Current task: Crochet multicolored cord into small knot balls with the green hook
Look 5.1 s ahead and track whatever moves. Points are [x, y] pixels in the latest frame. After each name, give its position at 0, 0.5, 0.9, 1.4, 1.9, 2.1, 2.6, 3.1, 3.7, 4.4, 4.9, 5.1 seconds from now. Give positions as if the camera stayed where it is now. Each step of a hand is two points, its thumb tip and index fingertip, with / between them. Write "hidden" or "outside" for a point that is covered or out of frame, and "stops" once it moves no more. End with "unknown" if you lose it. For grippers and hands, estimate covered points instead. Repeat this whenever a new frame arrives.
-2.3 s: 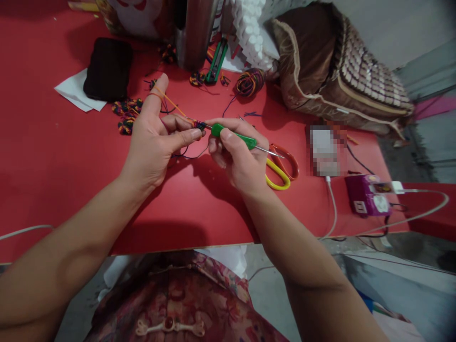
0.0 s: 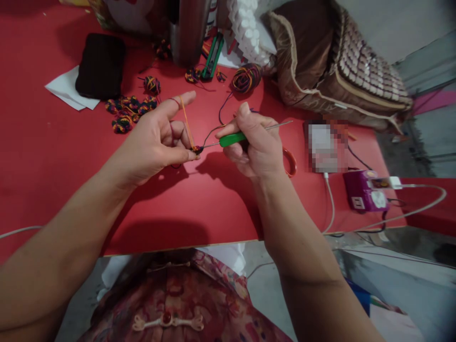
green-handled crochet hook: [241, 136] [241, 135] [233, 138] [239, 142] [242, 148] [243, 148] [241, 149] [226, 157] [204, 161] [207, 166] [223, 151] [235, 145]
multicolored cord knot piece: [197, 150] [196, 148] [193, 149] [198, 165] [197, 172] [196, 171] [194, 170] [189, 153] [186, 125] [188, 130] [188, 135] [188, 137]
left hand: [201, 159]/[203, 95] [203, 157]/[195, 89] [198, 159]/[185, 94] [201, 173]/[198, 103] [200, 178]/[202, 111] [199, 177]/[203, 112] [196, 174]/[201, 113] [195, 160]/[183, 110] [192, 132]/[180, 96] [202, 133]/[169, 59] unknown
right hand: [236, 97]/[217, 133] [245, 91]/[217, 135] [239, 101]/[210, 131] [248, 91]/[217, 144] [242, 108]/[221, 154] [239, 109]/[216, 148] [231, 107]/[214, 151] [212, 134]/[200, 155] [172, 157]/[173, 141] [183, 154]/[179, 138] [209, 137]/[194, 145] [217, 121]/[205, 143]

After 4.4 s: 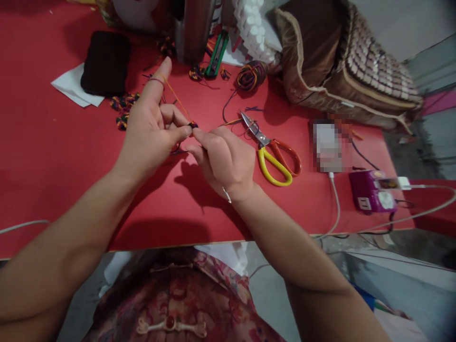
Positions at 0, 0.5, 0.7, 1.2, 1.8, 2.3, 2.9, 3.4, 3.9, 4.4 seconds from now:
green-handled crochet hook: [211, 163] [227, 148] [240, 141] [253, 132] [240, 127] [232, 125] [235, 133] [236, 124] [230, 131] [222, 139]
multicolored cord knot piece: [192, 126] [192, 132] [192, 134] [198, 140] [205, 125] [200, 124] [198, 129] [200, 117] [196, 125] [200, 127]
right hand: [187, 151]/[183, 135] [214, 133]/[198, 141] [223, 116]/[210, 139] [243, 95]/[228, 127] [233, 95]/[221, 116] [217, 105]/[215, 114] [223, 110]/[214, 123] [234, 95]/[218, 108] [222, 106]/[211, 116] [198, 130]/[198, 124]

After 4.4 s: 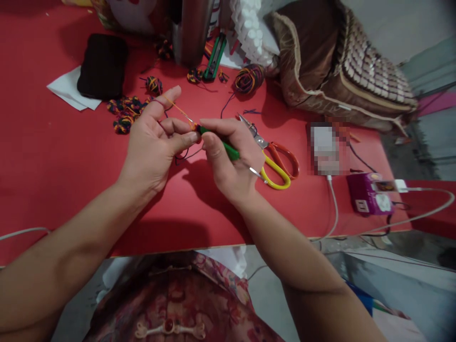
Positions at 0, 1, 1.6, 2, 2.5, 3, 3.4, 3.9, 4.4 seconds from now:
green-handled crochet hook: [220, 143] [231, 142] [236, 140] [242, 140] [252, 139] [254, 135] [233, 133] stops
multicolored cord knot piece: [197, 131] [193, 128] [191, 125] [191, 127] [192, 134] [195, 141] [198, 129] [198, 130] [206, 127]
left hand: [204, 135]/[181, 90] [198, 129]/[179, 88] [195, 127]/[179, 87] [195, 130]/[180, 86] [200, 136]/[187, 93] [202, 147]/[196, 102] [205, 133]/[181, 81] [210, 129]/[182, 71] [212, 130]/[183, 79]
right hand: [195, 135]/[196, 128] [220, 128]/[207, 120] [225, 124]/[211, 118] [230, 121]/[213, 123] [239, 114]/[222, 126] [257, 96]/[229, 129] [237, 96]/[213, 118] [236, 99]/[209, 122] [237, 100]/[213, 113]

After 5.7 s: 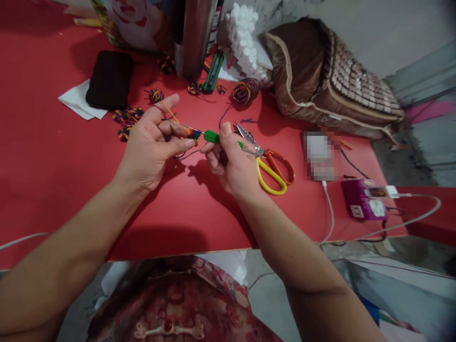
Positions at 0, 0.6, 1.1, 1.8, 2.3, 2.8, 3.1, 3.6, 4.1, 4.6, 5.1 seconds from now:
green-handled crochet hook: [224, 141] [219, 151] [221, 156] [231, 141] [223, 158] [233, 140] [224, 144] [223, 145] [225, 144] stops
multicolored cord knot piece: [195, 136] [189, 142] [193, 143] [202, 136] [195, 147] [203, 137] [199, 137] [195, 139] stops
left hand: [198, 143]/[179, 108] [203, 138]/[184, 97] [212, 140]/[188, 92] [204, 138]/[188, 106] [201, 147]/[188, 110] [201, 136]/[186, 99] [199, 134]/[182, 96] [195, 139]/[176, 96] [193, 142]/[174, 91] [196, 139]/[173, 93] [197, 141]/[175, 96]
right hand: [225, 112]/[203, 150] [215, 135]/[196, 161] [215, 136]/[193, 158] [236, 117]/[207, 151] [212, 144]/[197, 166] [236, 118]/[205, 147] [235, 121]/[199, 151] [228, 118]/[195, 145] [230, 113]/[195, 139] [225, 125]/[199, 132] [234, 127]/[199, 133]

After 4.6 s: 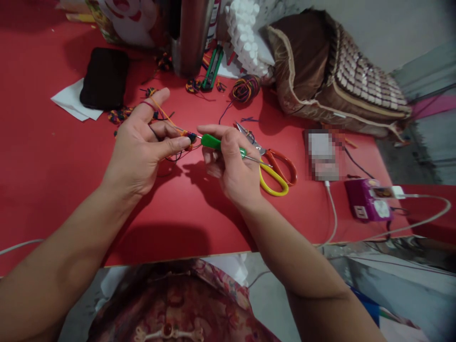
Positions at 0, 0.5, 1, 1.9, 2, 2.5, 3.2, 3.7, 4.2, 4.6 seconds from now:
green-handled crochet hook: [223, 147] [226, 147] [227, 147] [229, 150] [230, 151] [223, 154] [208, 158] [215, 149] [220, 148] [223, 147]
multicolored cord knot piece: [190, 140] [193, 142] [194, 143] [190, 139] [190, 140] [186, 141] [188, 140] [186, 137] [184, 134] [182, 132]
left hand: [194, 141]/[169, 93] [195, 143]/[172, 96] [197, 146]/[172, 96] [193, 140]/[171, 92] [193, 141]/[170, 93] [193, 141]/[170, 90] [197, 143]/[176, 97] [191, 137]/[166, 81] stops
right hand: [224, 127]/[197, 133] [233, 128]/[197, 135] [237, 122]/[197, 135] [215, 136]/[205, 130] [212, 138]/[206, 135] [208, 155]/[207, 146] [197, 161]/[180, 137] [208, 150]/[190, 131] [213, 151]/[195, 130] [216, 149]/[199, 130]

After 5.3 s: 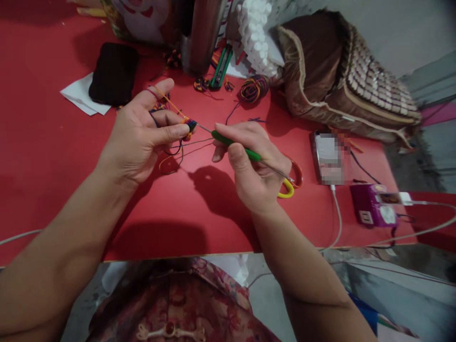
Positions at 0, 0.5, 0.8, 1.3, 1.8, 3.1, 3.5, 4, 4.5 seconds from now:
green-handled crochet hook: [237, 146] [236, 147] [236, 148] [243, 149] [247, 150] [240, 135] [238, 135] [234, 142] [220, 151]
multicolored cord knot piece: [189, 127] [186, 128] [183, 128] [181, 134] [183, 142] [199, 129] [198, 131] [196, 141] [195, 137]
left hand: [199, 130]/[176, 85] [195, 130]/[175, 85] [189, 131]/[175, 81] [184, 135]/[182, 88] [186, 144]/[194, 93] [210, 132]/[194, 90] [208, 133]/[190, 84] [215, 145]/[191, 75] [208, 135]/[167, 68]
right hand: [224, 146]/[215, 126] [223, 150]/[214, 127] [223, 150]/[211, 132] [232, 146]/[216, 135] [242, 145]/[224, 140] [240, 124]/[219, 121] [239, 122]/[218, 122] [230, 128]/[215, 130] [211, 149]/[201, 130]

